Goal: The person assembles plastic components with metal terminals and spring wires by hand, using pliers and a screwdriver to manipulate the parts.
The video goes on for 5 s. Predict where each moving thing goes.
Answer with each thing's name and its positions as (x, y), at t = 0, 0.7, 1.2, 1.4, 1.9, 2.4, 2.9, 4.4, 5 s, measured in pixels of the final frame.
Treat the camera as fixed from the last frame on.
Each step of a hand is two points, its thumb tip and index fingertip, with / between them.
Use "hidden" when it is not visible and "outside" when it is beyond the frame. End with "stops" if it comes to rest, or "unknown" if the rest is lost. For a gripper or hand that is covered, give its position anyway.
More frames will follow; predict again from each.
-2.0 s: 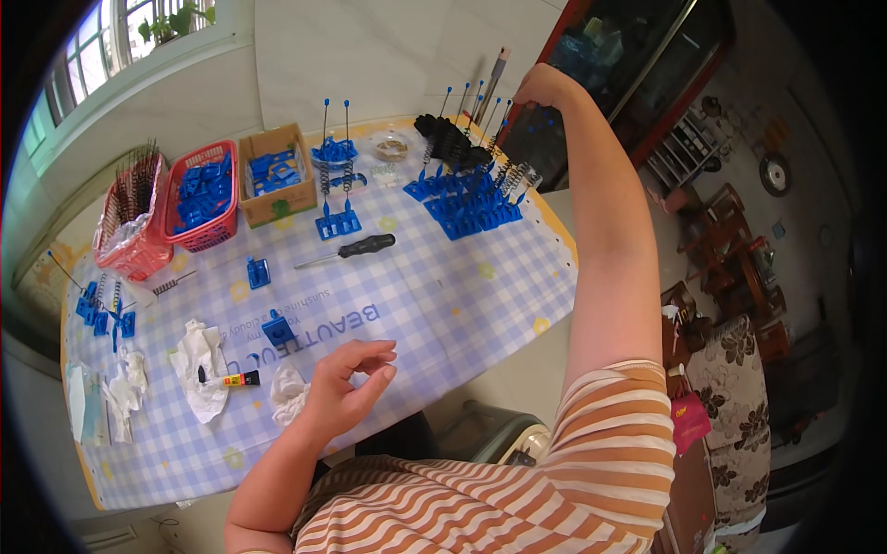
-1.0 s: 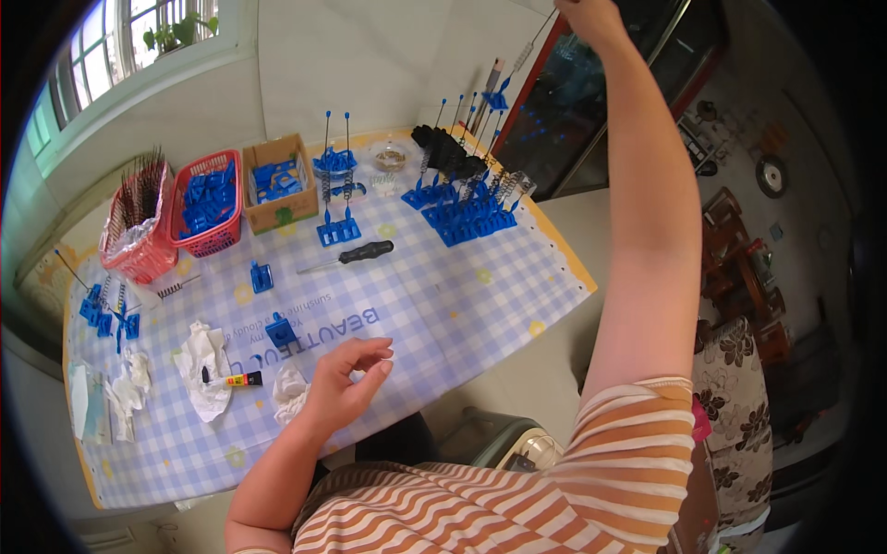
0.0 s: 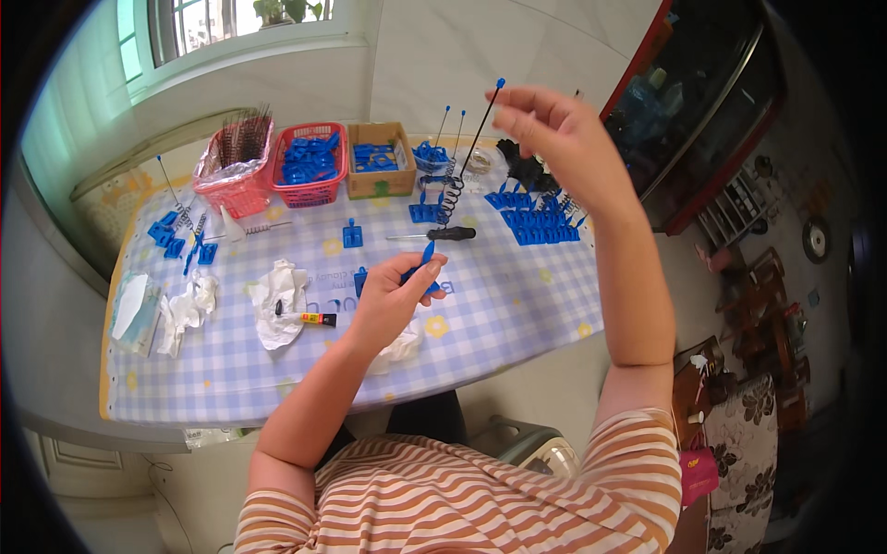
blue clip with spring and black rod: (450, 198) (444, 210) (453, 210) (459, 212) (459, 214) (461, 215) (460, 235) (584, 132) (573, 144)
left hand: (437, 265)/(444, 262) (435, 267)/(444, 266) (434, 275)/(442, 273) (436, 279)/(443, 275) (437, 279)/(445, 277) (437, 279)/(442, 275) (441, 283)/(446, 274) (448, 316)/(451, 290) (447, 317)/(451, 292)
right hand: (499, 117)/(491, 104) (446, 205)/(443, 205) (463, 190)/(454, 178) (505, 137)/(489, 129) (507, 122)/(494, 125) (499, 139)/(491, 138) (469, 219)/(469, 224) (587, 119)/(590, 122) (581, 125)/(583, 127)

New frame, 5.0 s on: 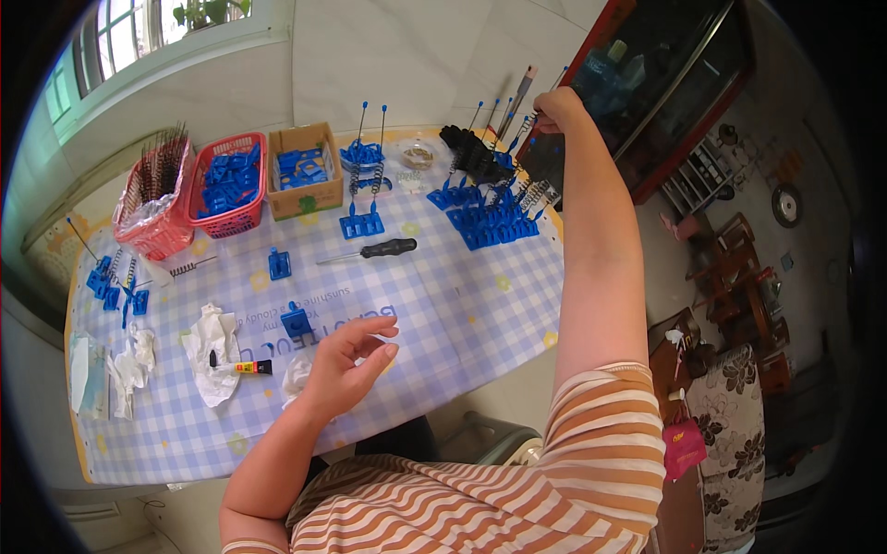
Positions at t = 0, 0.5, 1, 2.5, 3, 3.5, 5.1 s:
blue clip with spring and black rod: (525, 127) (521, 135) (518, 142) (510, 152) (511, 152) (512, 153) hidden
white tissue: (297, 377) (297, 377) (297, 377) (297, 377) (297, 377) (297, 377) (318, 383)
right hand: (534, 106)/(536, 108) (531, 102)/(535, 104) (529, 108)/(533, 112) (528, 119)/(527, 125) (527, 121)/(528, 126) (525, 112)/(533, 117) (329, 401)/(315, 369)

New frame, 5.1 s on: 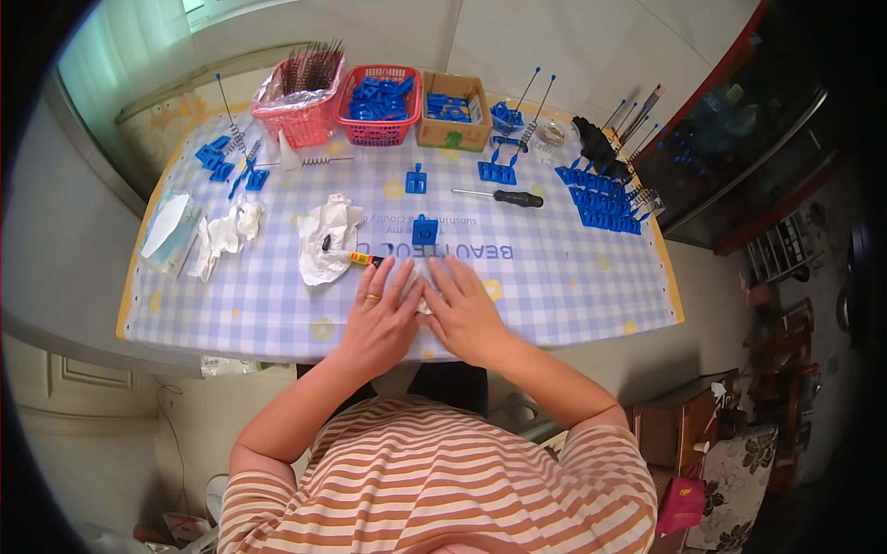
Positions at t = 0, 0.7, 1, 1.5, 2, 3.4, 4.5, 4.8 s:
white tissue: (421, 295) (453, 278) (424, 282) (450, 293) (447, 290) (375, 253) (391, 246) (444, 252)
left hand: (413, 312)/(419, 281) (395, 254)/(406, 258) (427, 272)/(437, 263) (429, 273)/(426, 283) (424, 295)/(413, 266) (359, 246)/(404, 199) (356, 204)/(413, 175) (422, 244)/(459, 238)
right hand: (424, 316)/(424, 280) (480, 267)/(461, 277) (448, 286)/(432, 300) (483, 264)/(474, 281) (495, 268)/(474, 282) (411, 393)/(399, 274) (551, 238)/(457, 211) (538, 233)/(439, 215)

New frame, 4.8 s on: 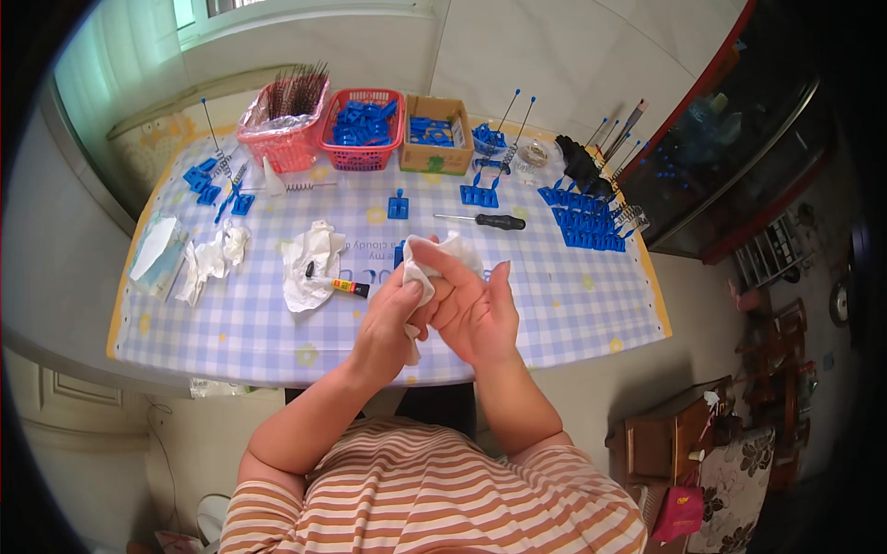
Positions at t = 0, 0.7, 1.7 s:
white tissue: (427, 277) (419, 256) (482, 270)
left hand: (402, 272)/(439, 264) (412, 289)/(423, 249) (457, 325)/(467, 283)
right hand: (517, 258)/(419, 242) (433, 333)/(421, 251) (451, 346)/(453, 281)

